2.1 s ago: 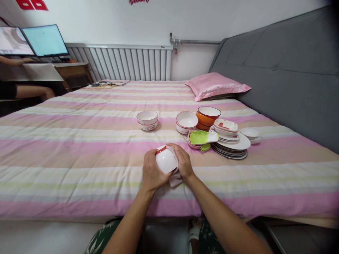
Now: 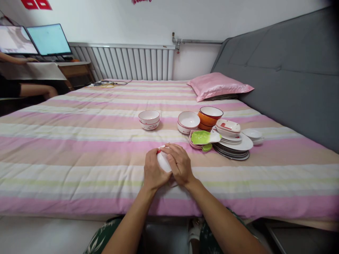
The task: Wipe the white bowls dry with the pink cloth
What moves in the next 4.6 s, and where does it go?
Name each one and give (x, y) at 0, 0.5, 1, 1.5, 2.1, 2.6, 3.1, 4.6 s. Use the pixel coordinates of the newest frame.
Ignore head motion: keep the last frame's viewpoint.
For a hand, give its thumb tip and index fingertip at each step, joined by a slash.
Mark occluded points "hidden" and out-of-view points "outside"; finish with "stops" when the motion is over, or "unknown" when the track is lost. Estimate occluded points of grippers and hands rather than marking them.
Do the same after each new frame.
white bowl with red pattern: (165, 160) (167, 159) (166, 160) (163, 160) (163, 159) (165, 156) (171, 155) (164, 157)
pink cloth: (174, 183) (176, 180) (175, 182) hidden hidden (175, 176) (179, 173) (172, 165)
left hand: (169, 163)/(161, 151) (170, 165)/(162, 151) (170, 166)/(161, 151) (165, 163)/(160, 151) (165, 161)/(161, 151) (167, 168)/(161, 146) (173, 165)/(166, 144) (168, 163)/(162, 148)
right hand: (169, 156)/(161, 148) (176, 149)/(166, 145) (173, 153)/(165, 146) (163, 163)/(156, 153) (163, 163)/(156, 153) (175, 151)/(168, 143) (183, 147)/(175, 141) (167, 160)/(164, 147)

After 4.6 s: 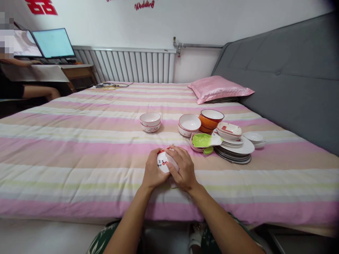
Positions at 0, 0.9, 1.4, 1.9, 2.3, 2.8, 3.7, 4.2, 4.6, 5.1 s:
pink cloth: (174, 168) (173, 180) (169, 161) (176, 179) (176, 179) (176, 178) (171, 172) stops
right hand: (169, 163)/(166, 150) (171, 160)/(167, 149) (164, 166)/(160, 155) (174, 154)/(168, 147) (174, 155)/(171, 146) (172, 157)/(171, 147) (167, 164)/(163, 152) unknown

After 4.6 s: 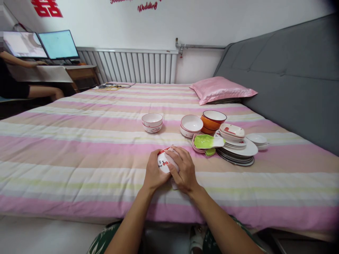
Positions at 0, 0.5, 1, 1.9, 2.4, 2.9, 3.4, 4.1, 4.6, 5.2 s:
white bowl with red pattern: (166, 161) (166, 161) (166, 161) (171, 161) (170, 161) (167, 163) (167, 162) (173, 161) (175, 161) (172, 163)
pink cloth: (174, 172) (174, 171) (172, 163) (181, 180) (180, 181) (173, 170) (177, 174) (183, 179) (185, 179) (181, 182)
left hand: (170, 166)/(163, 152) (170, 167)/(163, 152) (169, 167)/(162, 152) (173, 168)/(164, 152) (175, 169)/(164, 153) (170, 168)/(165, 154) (170, 166)/(164, 154) (173, 171)/(168, 151) stops

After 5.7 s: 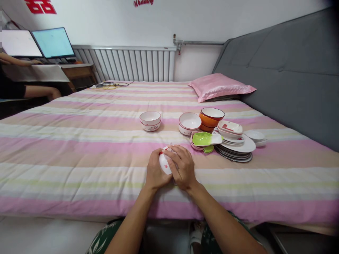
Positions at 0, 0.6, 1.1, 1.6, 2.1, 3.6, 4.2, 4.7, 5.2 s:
white bowl with red pattern: (167, 162) (170, 160) (171, 159) (166, 157) (162, 156) (168, 162) (173, 162) (170, 158) (165, 155)
pink cloth: (179, 179) (179, 179) (182, 176) (178, 176) (174, 173) (176, 184) (185, 178) (183, 175) (177, 176)
left hand: (171, 166)/(165, 151) (172, 166)/(165, 151) (174, 167)/(164, 150) (169, 164)/(159, 150) (167, 163)/(156, 150) (170, 169)/(166, 152) (175, 170)/(167, 152) (173, 166)/(162, 150) (168, 164)/(157, 150)
right hand: (170, 159)/(163, 151) (177, 150)/(169, 146) (181, 146)/(174, 143) (178, 151)/(174, 142) (168, 163)/(165, 148) (172, 159)/(164, 151) (180, 147)/(173, 144) (180, 146)/(174, 142) (178, 151)/(173, 141)

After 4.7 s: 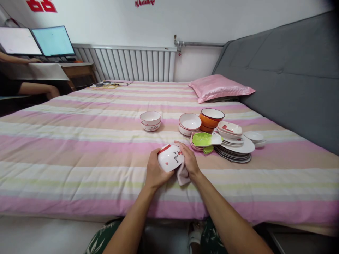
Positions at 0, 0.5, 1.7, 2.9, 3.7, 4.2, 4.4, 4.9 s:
white bowl with red pattern: (170, 158) (165, 155) (162, 154) (162, 155) (167, 155) (161, 153) (161, 153) (158, 154)
pink cloth: (183, 175) (177, 176) (177, 155) (170, 160) (190, 154) (188, 161) (187, 163) (187, 170)
left hand: (173, 166)/(163, 150) (168, 164)/(157, 150) (166, 161)/(159, 151) (167, 162)/(158, 150) (170, 163)/(158, 150) (166, 160)/(154, 150) (163, 159)/(152, 150) (159, 156)/(149, 152)
right hand: (180, 146)/(174, 142) (178, 151)/(174, 142) (160, 171)/(152, 159) (166, 166)/(170, 154) (198, 143)/(199, 140) unknown

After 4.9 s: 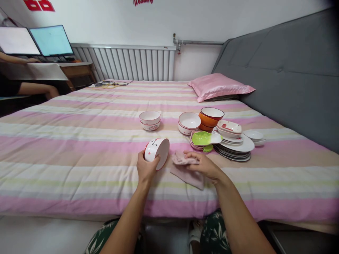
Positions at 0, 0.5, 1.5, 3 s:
white bowl with red pattern: (157, 153) (158, 153) hidden (168, 157)
pink cloth: (186, 169) (185, 170) (167, 156) (178, 151)
left hand: (158, 155)/(148, 151) (158, 156)/(149, 151) (168, 162)/(159, 151) (171, 167)/(162, 148)
right hand: (185, 166)/(185, 159) (185, 167)/(189, 159) (169, 169)/(165, 163) (174, 151)/(172, 142)

